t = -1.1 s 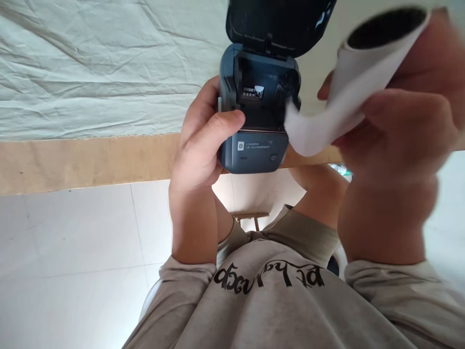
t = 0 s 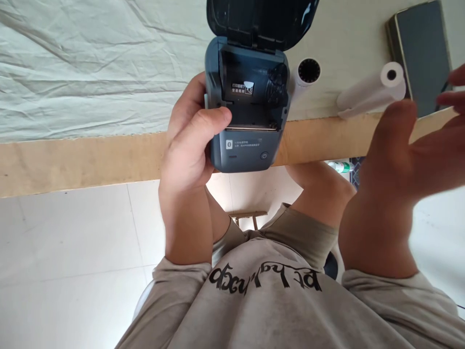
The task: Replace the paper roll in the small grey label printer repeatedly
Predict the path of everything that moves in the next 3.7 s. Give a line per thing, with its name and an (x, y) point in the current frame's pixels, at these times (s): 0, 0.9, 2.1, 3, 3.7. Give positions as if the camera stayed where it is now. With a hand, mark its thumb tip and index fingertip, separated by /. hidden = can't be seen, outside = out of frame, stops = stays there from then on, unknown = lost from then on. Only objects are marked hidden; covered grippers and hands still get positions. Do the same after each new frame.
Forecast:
white paper roll with narrow core: (372, 90) hidden (252, 141) (249, 150) (251, 147)
left hand: (223, 108)/(233, 89) (222, 109)/(234, 86) (236, 154)/(224, 71) (247, 127)/(235, 80) (201, 91)/(232, 60)

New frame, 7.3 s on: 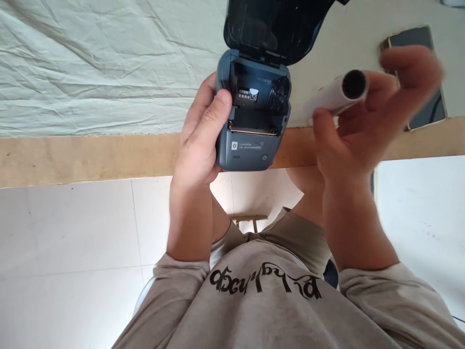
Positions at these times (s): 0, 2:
thin paper roll with wide black core: (337, 95) (255, 144)
right hand: (321, 121)/(383, 60) (271, 121)/(279, 61)

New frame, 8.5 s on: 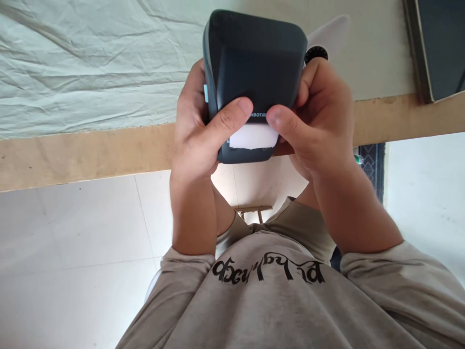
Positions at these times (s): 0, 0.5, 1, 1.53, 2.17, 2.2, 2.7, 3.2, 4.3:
small grey label printer: (251, 87) (252, 89) (248, 87) (249, 85) (247, 77) (246, 78) (243, 87) (242, 90) (248, 88)
white paper roll with narrow core: (253, 135) (253, 134) (253, 131) (254, 132) (253, 90) (252, 83) (248, 87) (412, 71) (394, 58)
left hand: (250, 100)/(243, 75) (249, 99)/(245, 74) (228, 64)/(249, 66) (197, 60)/(234, 70) (216, 56)/(235, 53) (216, 56)/(235, 53) (208, 51)/(246, 61) (214, 64)/(216, 39) (218, 66)/(221, 40)
right hand: (268, 111)/(306, 112) (268, 109)/(307, 107) (269, 109)/(301, 109) (278, 121)/(294, 106) unknown

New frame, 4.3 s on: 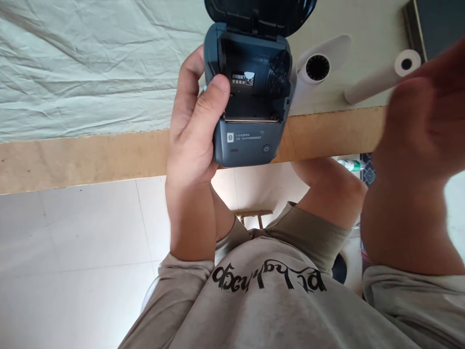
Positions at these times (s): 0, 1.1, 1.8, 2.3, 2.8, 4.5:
small grey label printer: (248, 97) (245, 98) (245, 98) (245, 99) (240, 101) (254, 95)
thin paper roll with wide black core: (309, 79) (316, 100) (313, 100) (326, 117) (274, 56) (255, 139)
left hand: (218, 76)/(221, 51) (217, 81)/(218, 51) (218, 73)/(224, 51) (213, 76)/(215, 49) (217, 75)/(218, 52) (242, 111)/(237, 68)
right hand: (403, 82)/(441, 50) (310, 119)/(302, 98) (306, 126)/(326, 68) (317, 133)/(336, 98) (271, 98)/(283, 53) (268, 118)/(278, 30)

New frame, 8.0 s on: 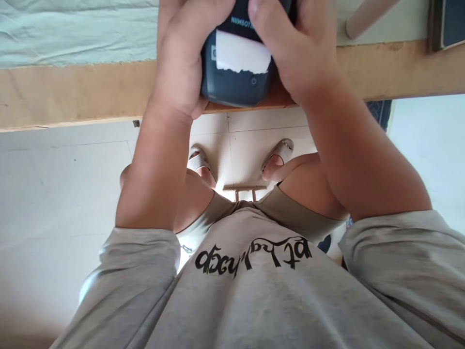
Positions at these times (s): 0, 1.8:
small grey label printer: (241, 39) outside
thin paper roll with wide black core: (243, 50) (232, 17)

